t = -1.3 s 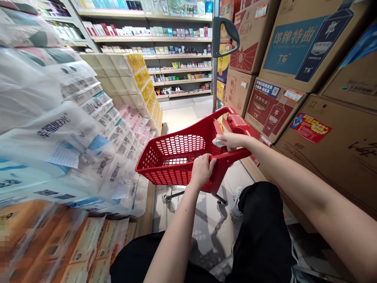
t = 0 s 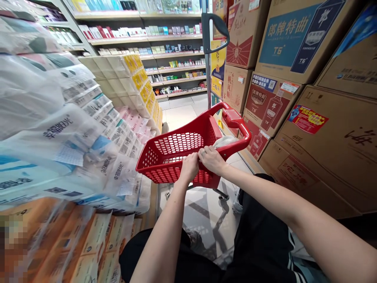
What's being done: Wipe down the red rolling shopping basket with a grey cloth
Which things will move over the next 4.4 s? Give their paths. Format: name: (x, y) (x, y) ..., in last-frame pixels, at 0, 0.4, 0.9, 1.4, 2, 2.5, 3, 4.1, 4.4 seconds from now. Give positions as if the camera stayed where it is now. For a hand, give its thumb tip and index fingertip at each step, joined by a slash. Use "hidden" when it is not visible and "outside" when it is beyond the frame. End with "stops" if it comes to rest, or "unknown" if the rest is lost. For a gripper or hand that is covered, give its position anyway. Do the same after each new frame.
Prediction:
grey cloth: (223, 144) (237, 152) (217, 151) (229, 151) (225, 149) (218, 171) (216, 172) (218, 151) (208, 156)
left hand: (197, 159)/(200, 160) (202, 159)/(205, 157) (203, 158)/(205, 159) (203, 157)/(205, 157) (201, 155)/(202, 155) (203, 155)/(204, 154) (203, 155)/(204, 154) (189, 160)/(189, 155) (183, 164)/(184, 162)
right hand: (202, 157)/(201, 154) (236, 146)/(236, 141) (211, 158)/(208, 149) (230, 147)/(230, 141) (229, 151)/(224, 148) (221, 168)/(218, 167) (217, 168)/(220, 168) (222, 143)/(219, 141) (208, 149)/(208, 149)

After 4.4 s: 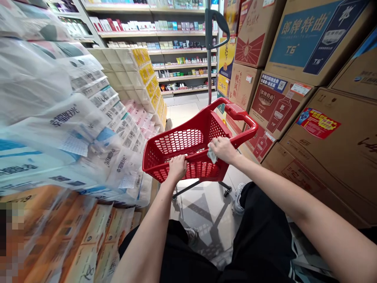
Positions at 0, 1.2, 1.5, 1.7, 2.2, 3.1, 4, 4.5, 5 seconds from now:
grey cloth: (212, 154) (228, 150) (219, 149) (230, 143) (226, 149) (208, 161) (203, 162) (218, 154) (218, 154)
left hand: (187, 161)/(188, 159) (198, 167)/(200, 157) (193, 167)/(193, 158) (187, 170)/(186, 164) (187, 172)/(187, 166) (188, 172)/(187, 165) (188, 173)/(186, 165) stops
right hand: (213, 147)/(213, 147) (224, 146)/(224, 146) (217, 149)/(214, 148) (230, 146)/(227, 144) (231, 149)/(228, 146) (212, 158)/(210, 156) (202, 166)/(199, 163) (221, 152)/(221, 147) (224, 150)/(225, 148)

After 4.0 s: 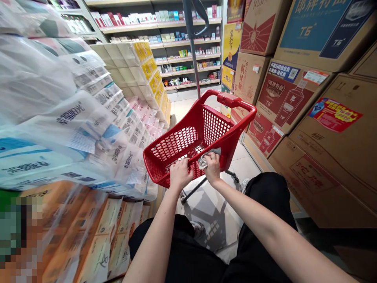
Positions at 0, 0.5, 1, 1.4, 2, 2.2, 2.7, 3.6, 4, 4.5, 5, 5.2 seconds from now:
grey cloth: (207, 158) (222, 150) (223, 150) (204, 161) (220, 137) (197, 155) (218, 140) (209, 154) (222, 140) (208, 163) (216, 150) (220, 145)
left hand: (192, 169)/(190, 161) (190, 169)/(189, 162) (190, 170)/(189, 162) (192, 169)/(190, 161) (193, 169)/(191, 159) (196, 170)/(192, 157) (186, 174)/(183, 174) (194, 175)/(191, 173) (194, 175)/(191, 173) (194, 177)/(191, 174) (197, 176)/(194, 170) (197, 176)/(194, 170)
right hand: (206, 162)/(203, 159) (226, 147)/(226, 143) (228, 146)/(229, 143) (209, 158)/(208, 156) (219, 142)/(216, 135) (197, 162)/(193, 156) (221, 141)/(216, 139) (212, 149)/(208, 148) (226, 143)/(224, 138) (214, 166)/(212, 158) unknown

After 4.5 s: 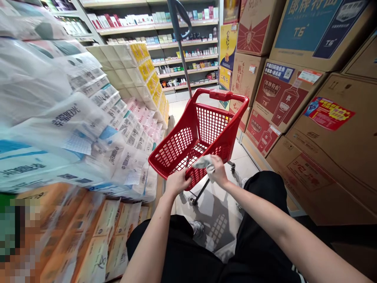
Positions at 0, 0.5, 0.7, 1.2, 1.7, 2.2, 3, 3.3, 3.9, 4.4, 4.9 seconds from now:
grey cloth: (204, 163) (213, 150) (216, 145) (217, 134) (217, 133) (206, 163) (208, 166) (203, 169) (202, 172) (206, 172) (213, 161)
left hand: (191, 177)/(188, 174) (193, 176)/(191, 170) (194, 176)/(191, 170) (200, 174)/(196, 169) (199, 176)/(195, 171) (197, 175)/(193, 171) (196, 176)/(193, 172) (196, 177)/(193, 173) (198, 180)/(194, 161) (199, 179)/(196, 160) (200, 178)/(195, 160)

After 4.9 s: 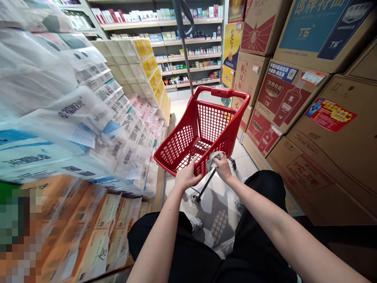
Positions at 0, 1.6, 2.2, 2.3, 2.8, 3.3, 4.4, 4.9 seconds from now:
red rolling shopping basket: (201, 138) (201, 136) (199, 137) (199, 137) (198, 137) (198, 137) (194, 135) (190, 134)
grey cloth: (214, 159) (207, 169) (201, 173) (201, 173) (197, 176) (202, 155) (206, 149) (207, 155)
right hand: (217, 164)/(211, 161) (211, 173)/(204, 171) (206, 176)/(199, 173) (205, 175)/(199, 173) (200, 179)/(194, 177) (201, 160)/(197, 154) (204, 153)/(204, 151) (208, 159)/(207, 154)

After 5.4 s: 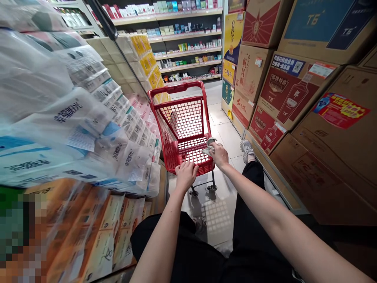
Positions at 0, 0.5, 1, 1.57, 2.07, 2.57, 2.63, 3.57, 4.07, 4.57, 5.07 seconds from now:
grey cloth: (210, 147) (211, 157) (216, 157) (216, 168) (213, 171) (213, 167) (215, 168) (203, 167) (215, 164) (203, 168) (219, 157)
left hand: (198, 166)/(195, 169) (201, 167)/(199, 168) (200, 166)/(199, 168) (197, 168)/(196, 171) (197, 169)/(196, 171) (197, 169)/(195, 171) (197, 170)/(196, 171) (190, 173)/(189, 176) (192, 174)/(191, 178) (196, 172)/(197, 177) (198, 171)/(199, 174)
right hand: (211, 151)/(211, 147) (212, 157)/(212, 157) (219, 154)/(218, 156) (215, 164)/(216, 167) (215, 169)/(216, 171) (215, 166)/(214, 167) (216, 166)/(215, 165) (206, 167)/(203, 165) (220, 162)/(215, 161) (205, 170)/(201, 168) (221, 161)/(215, 158)

